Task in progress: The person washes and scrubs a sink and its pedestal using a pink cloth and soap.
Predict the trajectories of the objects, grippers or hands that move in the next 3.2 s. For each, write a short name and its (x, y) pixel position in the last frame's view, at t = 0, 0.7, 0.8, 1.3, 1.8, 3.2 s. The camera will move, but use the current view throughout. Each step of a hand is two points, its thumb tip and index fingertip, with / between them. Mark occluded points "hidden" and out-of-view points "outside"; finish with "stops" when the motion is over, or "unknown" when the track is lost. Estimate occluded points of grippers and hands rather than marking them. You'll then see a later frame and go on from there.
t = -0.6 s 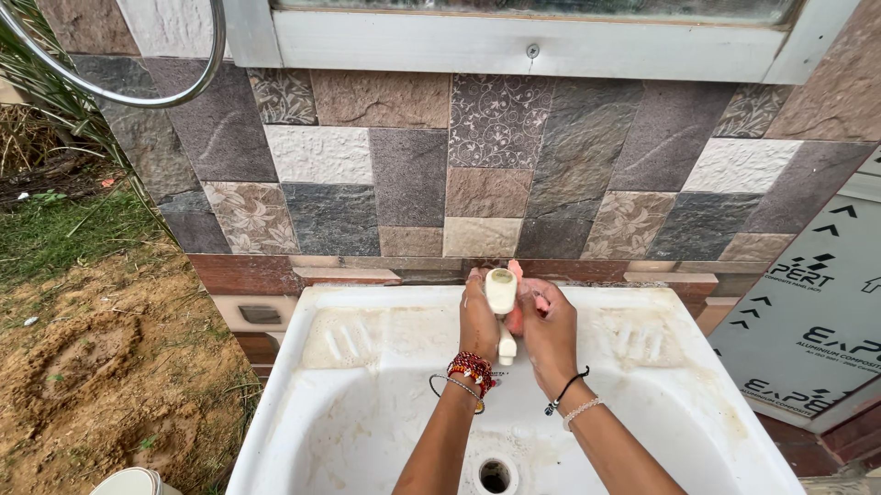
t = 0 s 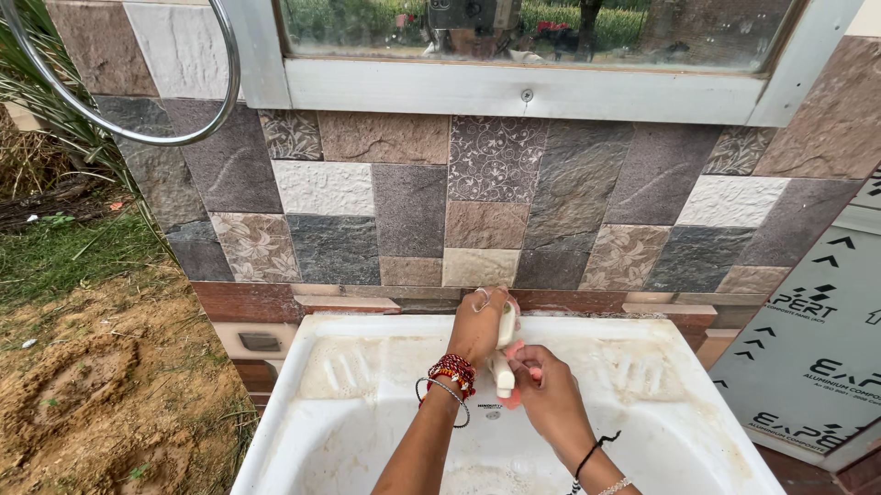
pink cloth: (516, 382) (505, 423) (507, 426) (529, 379) hidden outside
left hand: (503, 288)/(507, 298) (496, 294)/(500, 303) (478, 320)/(482, 312) (481, 389)/(503, 388) (481, 377)/(490, 384) (469, 367)/(466, 333)
right hand: (514, 365)/(509, 358) (516, 388)/(503, 397) (514, 386)/(502, 395) (536, 360)/(531, 353) (511, 399)/(505, 378) outside/(449, 489)

